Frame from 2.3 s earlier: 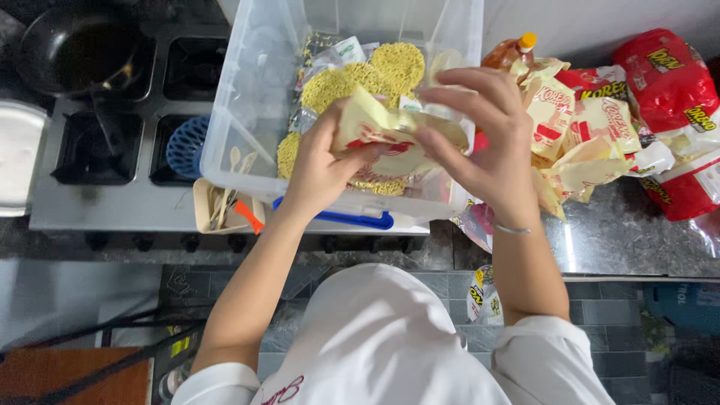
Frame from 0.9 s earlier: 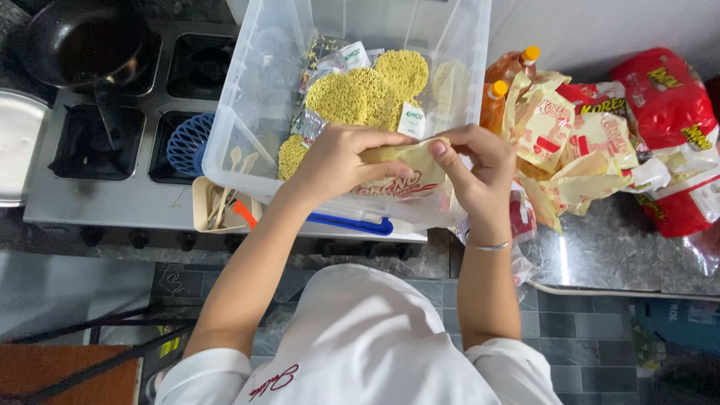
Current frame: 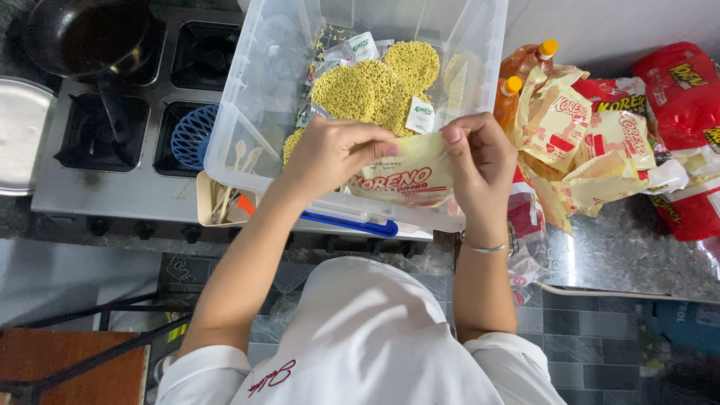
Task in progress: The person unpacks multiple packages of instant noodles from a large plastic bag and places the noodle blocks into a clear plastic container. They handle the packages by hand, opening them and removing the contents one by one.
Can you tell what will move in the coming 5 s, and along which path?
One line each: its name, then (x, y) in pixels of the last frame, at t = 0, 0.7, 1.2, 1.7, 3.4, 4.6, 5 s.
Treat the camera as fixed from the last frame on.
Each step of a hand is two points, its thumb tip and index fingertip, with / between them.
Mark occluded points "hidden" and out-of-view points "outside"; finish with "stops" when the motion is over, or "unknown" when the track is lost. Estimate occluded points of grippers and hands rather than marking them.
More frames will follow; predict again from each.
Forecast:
cream Koreno noodle packet: (407, 173) (410, 164) (389, 157) (384, 93) (581, 115) hidden hidden
bunch of empty cream noodle wrappers: (574, 146) (574, 146) (574, 146) (574, 146) (574, 146) (528, 136) (527, 145)
opened red and clear Koreno outer bag: (524, 216) (524, 216) (524, 216) (524, 216) (524, 216) (529, 163) (470, 183)
left hand: (398, 153)/(398, 143) (383, 132)/(384, 127) (393, 73)/(390, 74) (289, 11)/(287, 28) (573, 50)/(570, 74) (539, 197)/(512, 163) (493, 234)/(464, 237)
right hand: (450, 129)/(449, 135) (461, 127)/(467, 127) (407, 113)/(420, 127) (461, 44)/(461, 51) (571, 270)/(575, 267) (522, 150)/(539, 115) (524, 152)/(531, 153)

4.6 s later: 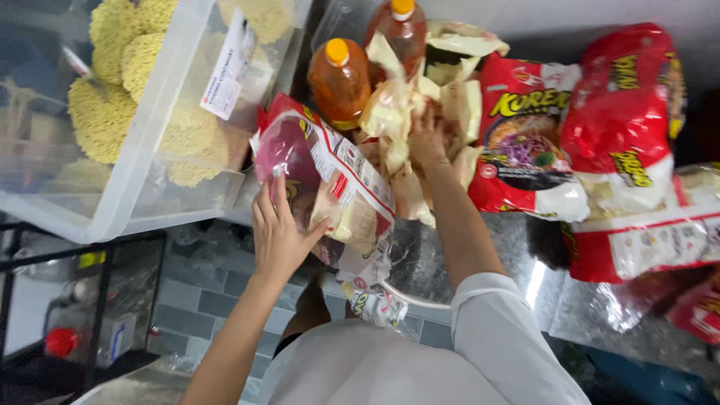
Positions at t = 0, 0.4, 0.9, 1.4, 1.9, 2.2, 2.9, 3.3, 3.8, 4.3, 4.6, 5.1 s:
bunch of empty cream noodle wrappers: (414, 129) (415, 140) (547, 152) (394, 197) (356, 197) (367, 206) (328, 216) (294, 189) (348, 185) (367, 180) (363, 174) (354, 191)
opened red and clear Koreno outer bag: (323, 178) (319, 183) (353, 197) (337, 157) (315, 177) (325, 183) (321, 212) (370, 204) (337, 205) (325, 193) (323, 189) (352, 213)
left hand: (327, 222)/(276, 179) (321, 249)/(295, 245) (358, 265)/(360, 260) (351, 254)/(354, 250) (289, 218)/(274, 207) (289, 241)/(281, 237) (298, 223)/(289, 187) (299, 228)/(299, 207) (301, 228)/(272, 190) (294, 239)/(274, 200) (294, 249)/(282, 208) (306, 235)/(281, 198)
right hand: (404, 146)/(429, 104) (408, 148)/(422, 150) (452, 190)/(456, 188) (403, 220)/(413, 204) (367, 215)/(377, 192) (382, 210)/(386, 188) (337, 244)/(393, 191) (284, 228)/(263, 164) (339, 209)/(334, 196) (343, 193)/(336, 183) (326, 178)/(325, 164) (455, 224)/(474, 210)

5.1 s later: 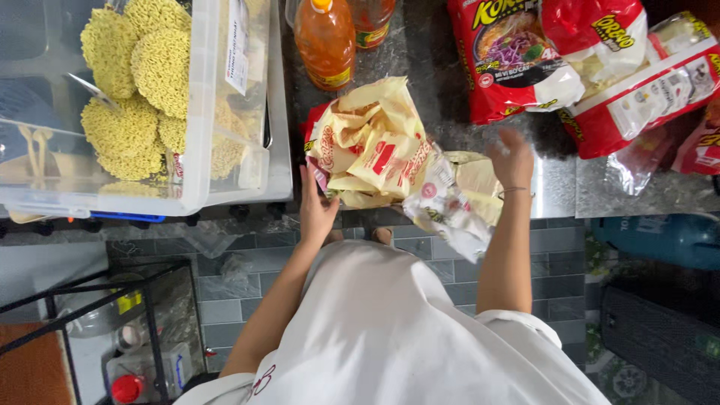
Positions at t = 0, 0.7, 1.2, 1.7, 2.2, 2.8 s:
bunch of empty cream noodle wrappers: (374, 142) (371, 153) (371, 131) (365, 157) (405, 131) (384, 113)
opened red and clear Koreno outer bag: (377, 163) (372, 165) (372, 142) (371, 169) (377, 141) (390, 126)
flat empty cream noodle wrapper: (477, 183) (433, 31) (444, 34) hidden hidden hidden
left hand: (338, 196)/(306, 164) (336, 196)/(299, 171) (326, 153)/(321, 131) (321, 144)/(317, 139) (325, 172)/(330, 145) (379, 186)/(347, 143)
right hand: (477, 150)/(492, 132) (434, 12)/outside (448, 19)/outside (347, 179)/(338, 164) (336, 137)/(335, 115) (520, 119)/(524, 106)

